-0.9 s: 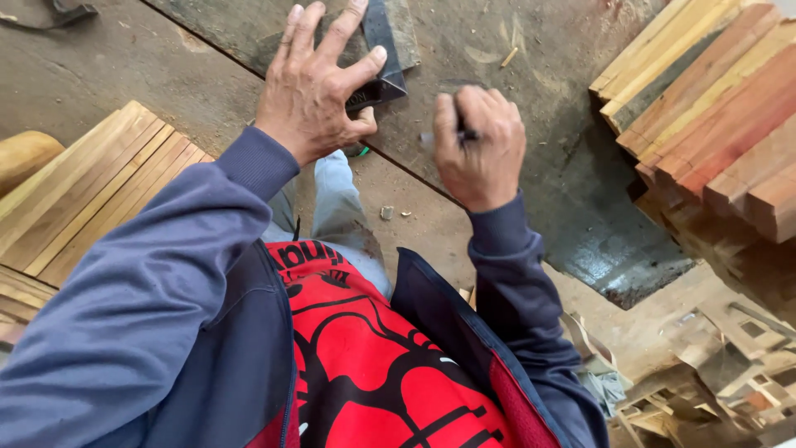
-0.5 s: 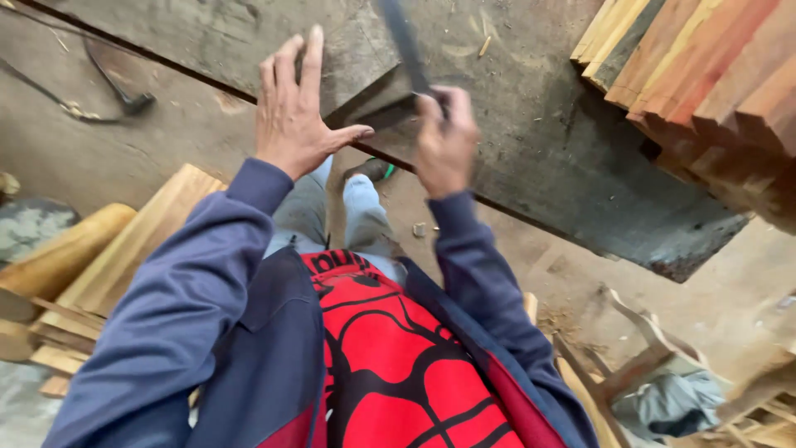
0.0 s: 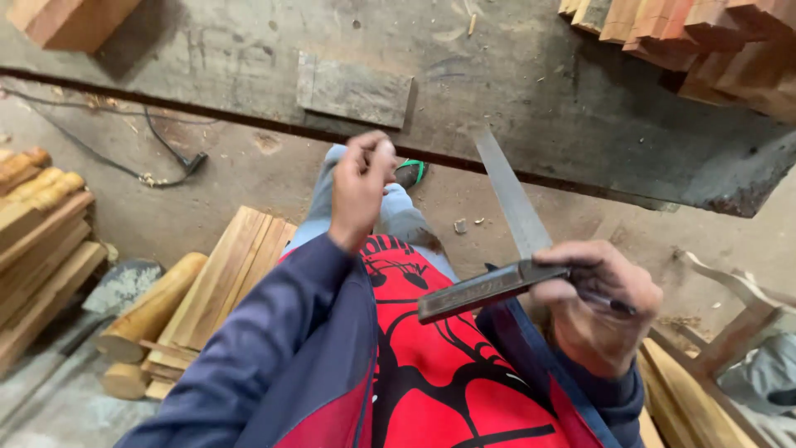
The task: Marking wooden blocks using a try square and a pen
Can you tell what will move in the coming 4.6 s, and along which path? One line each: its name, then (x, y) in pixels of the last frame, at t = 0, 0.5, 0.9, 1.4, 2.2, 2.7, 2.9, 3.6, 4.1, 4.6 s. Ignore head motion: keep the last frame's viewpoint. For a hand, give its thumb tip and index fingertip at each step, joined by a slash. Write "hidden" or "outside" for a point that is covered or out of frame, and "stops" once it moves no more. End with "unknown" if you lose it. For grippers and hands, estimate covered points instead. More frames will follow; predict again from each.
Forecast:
metal try square with black handle: (529, 259) (385, 81) (362, 50) (368, 47) (370, 48) (367, 56) stops
flat grey weathered wooden block: (354, 91) (354, 91) (349, 104) (354, 106) (350, 110) stops
silver and black pen: (604, 301) (451, 113) (413, 84) (415, 82) (415, 84) (413, 85) (414, 86) (412, 87) (434, 60) (404, 73)
left hand: (389, 151)/(386, 146) (345, 84)/(354, 75) (329, 39)/(329, 35) (335, 44)/(339, 40) (337, 46)/(341, 41) (335, 55)/(342, 49) (335, 54)/(341, 48) (335, 54)/(341, 48) (334, 56)/(339, 51) (334, 55)/(338, 54)
right hand: (535, 274)/(543, 256) (426, 106)/(430, 102) (395, 77)/(397, 63) (395, 78)/(398, 71) (395, 74)/(398, 69) (396, 76)/(399, 71) (396, 76)/(399, 72) (397, 77)/(399, 73) (424, 46)/(418, 47) (386, 63)/(396, 53)

